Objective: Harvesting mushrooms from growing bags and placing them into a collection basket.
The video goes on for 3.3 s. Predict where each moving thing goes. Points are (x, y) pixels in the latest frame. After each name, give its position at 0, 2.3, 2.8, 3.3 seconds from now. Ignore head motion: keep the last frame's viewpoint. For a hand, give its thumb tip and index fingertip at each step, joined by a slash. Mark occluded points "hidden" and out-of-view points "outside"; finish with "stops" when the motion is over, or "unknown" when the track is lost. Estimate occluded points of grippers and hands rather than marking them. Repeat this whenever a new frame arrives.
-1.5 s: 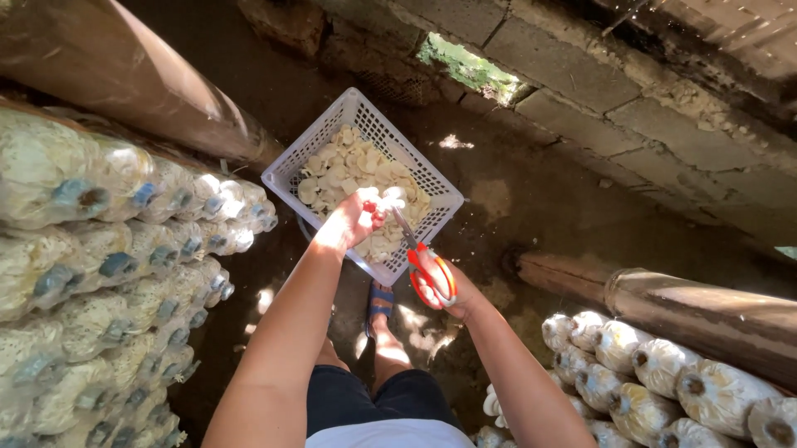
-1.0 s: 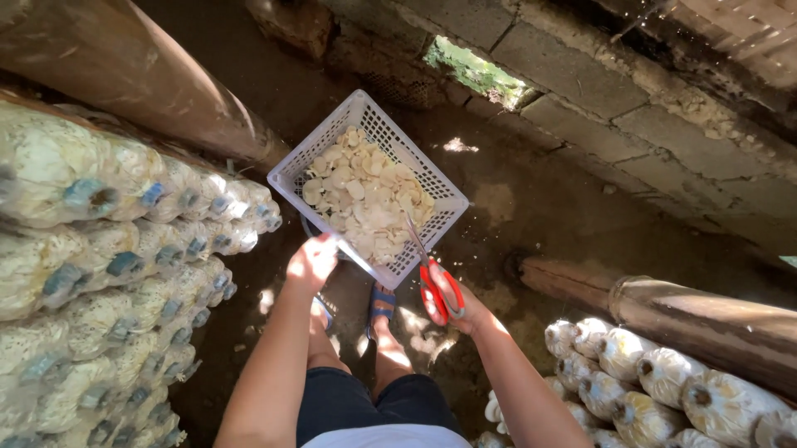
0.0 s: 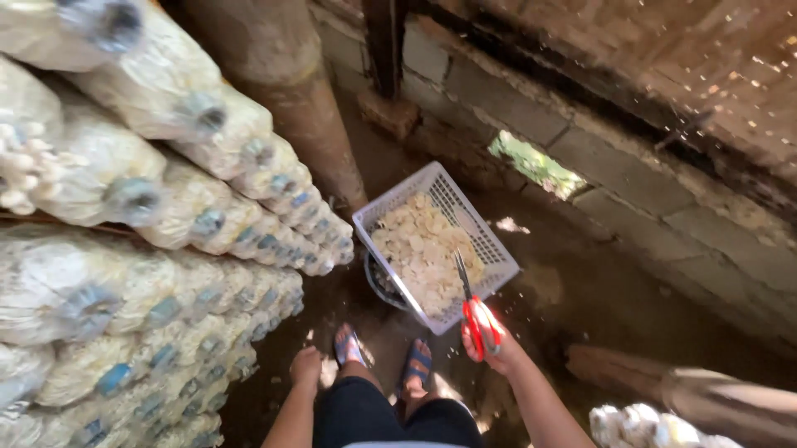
red-handled scissors: (474, 314) (430, 271) (429, 279) (446, 272)
right hand: (472, 297)/(468, 314) (424, 246)/(408, 244) (431, 279)/(416, 291) (442, 262)/(428, 285)

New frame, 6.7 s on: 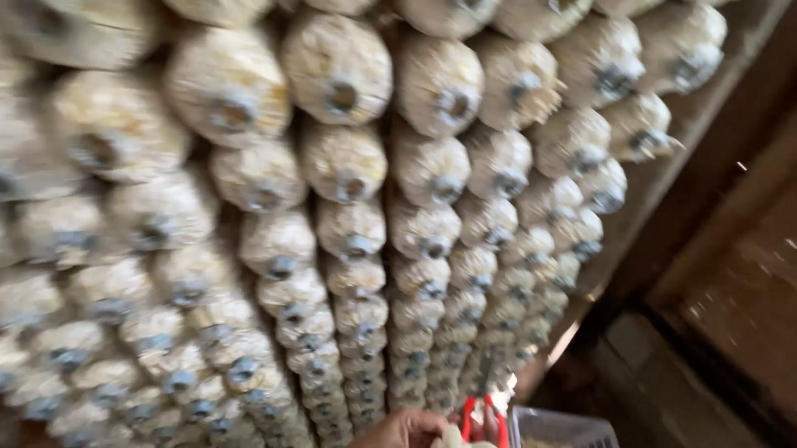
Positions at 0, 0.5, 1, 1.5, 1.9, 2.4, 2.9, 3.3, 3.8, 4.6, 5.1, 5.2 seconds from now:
white oyster mushroom cluster: hidden (456, 397) (504, 405) (578, 447) outside outside outside outside outside outside outside outside

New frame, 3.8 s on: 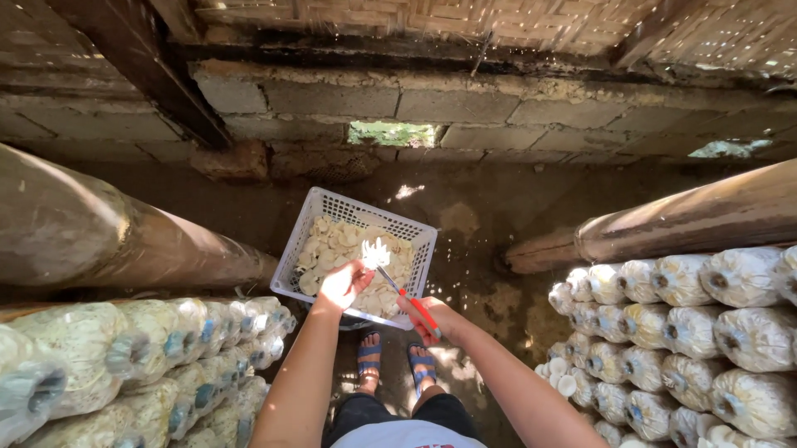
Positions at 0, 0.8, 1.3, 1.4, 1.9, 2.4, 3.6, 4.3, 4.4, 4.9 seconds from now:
white oyster mushroom cluster: (375, 254) (373, 250) (366, 250) (365, 249) (361, 249) (372, 256) (368, 260) (365, 258) (362, 258) (366, 267)
left hand: (365, 263)/(363, 265) (371, 267)/(368, 265) (359, 260)/(358, 260) (358, 259)/(357, 260) (356, 259)/(356, 262) (363, 265)/(363, 266) (360, 267)/(361, 263) (364, 274)/(355, 253) (361, 275)/(351, 253) (359, 272)/(356, 261)
right hand: (395, 301)/(418, 326) (396, 309)/(418, 334) (388, 321)/(411, 336) (392, 324)/(414, 332) (401, 330)/(418, 331) (403, 328)/(422, 329) (402, 330)/(416, 333) (403, 326)/(422, 331) (403, 327)/(422, 334) (398, 316)/(413, 341)

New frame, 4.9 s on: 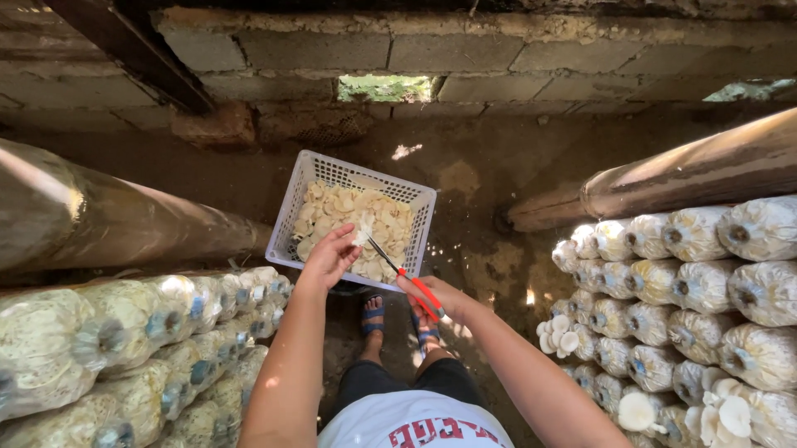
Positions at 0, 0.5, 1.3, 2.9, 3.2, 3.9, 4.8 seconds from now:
red-handled scissors: (407, 277) (408, 265) (422, 306) (414, 288) (472, 320) (556, 410) (555, 387)
white oyster mushroom cluster: (361, 231) (373, 226) (322, 310) hidden hidden hidden hidden
left hand: (354, 236)/(351, 226) (364, 229)/(362, 219) (317, 305)/(317, 304) (338, 310)/(342, 319) (421, 335)/(414, 334) (551, 345)/(551, 345) (543, 338)/(545, 340)
right hand: (395, 281)/(412, 305) (396, 269)/(415, 290) (412, 302)/(425, 326) (407, 284)/(413, 305) (468, 316)/(461, 334) (548, 402)/(544, 421) (545, 381)/(552, 406)

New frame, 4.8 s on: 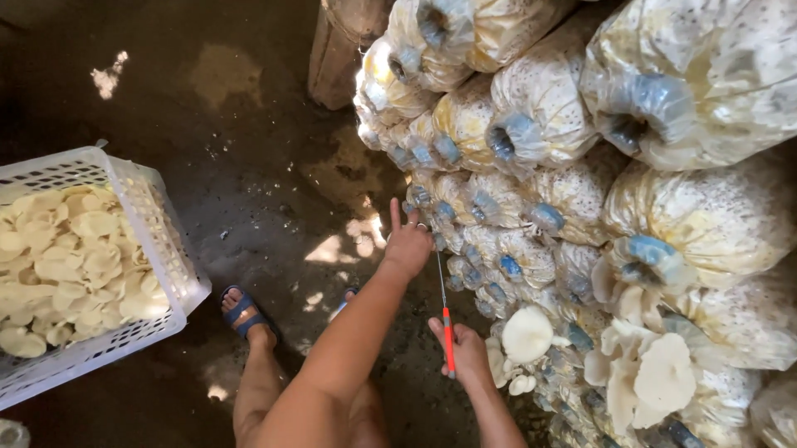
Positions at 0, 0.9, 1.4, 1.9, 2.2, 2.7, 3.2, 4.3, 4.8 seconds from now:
red-handled scissors: (446, 321) (443, 326) (446, 350) (324, 380) (216, 396) (55, 407) (26, 427) (25, 406) (44, 396)
white oyster mushroom cluster: (430, 239) (429, 250) (391, 233) (250, 308) (128, 312) (10, 326) outside outside outside
left hand: (418, 251)/(423, 250) (430, 262)/(425, 255) (384, 241)/(382, 238) (253, 306)/(243, 294) (138, 314)/(131, 298) (41, 333)/(36, 320) outside outside outside
right hand: (431, 320)/(451, 348) (430, 322)/(439, 351) (431, 350)/(443, 377) (314, 395)/(324, 405) (192, 418)/(240, 419) (27, 420)/(96, 420) outside/(70, 447) outside/(67, 435) outside/(87, 418)

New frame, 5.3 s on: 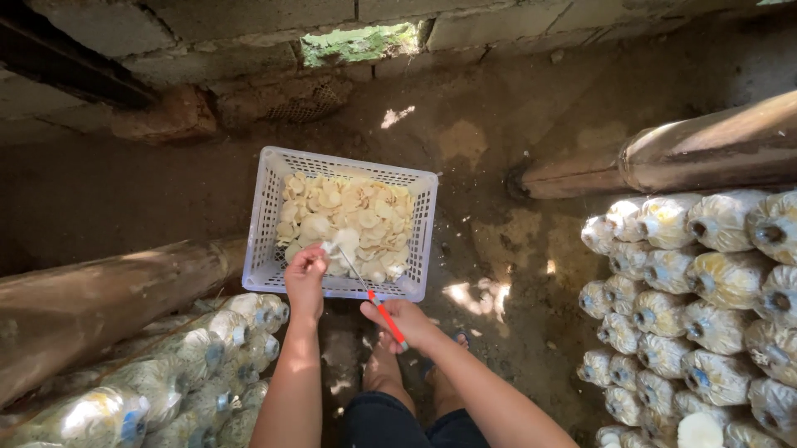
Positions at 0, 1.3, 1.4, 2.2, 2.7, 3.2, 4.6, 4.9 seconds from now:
red-handled scissors: (376, 302) (403, 323) (410, 326) (516, 388) outside outside outside outside
white oyster mushroom cluster: (339, 246) (337, 336) (335, 326) hidden hidden hidden hidden hidden
left hand: (327, 256)/(323, 251) (335, 330)/(336, 326) (334, 320)/(331, 318) (442, 330)/(432, 338) (619, 430)/(606, 414) outside (588, 439)/(586, 441) (591, 443)/(589, 443)
right hand: (362, 309)/(380, 328) (392, 324)/(408, 345) (399, 330)/(419, 354) (509, 384)/(506, 403) outside outside outside outside

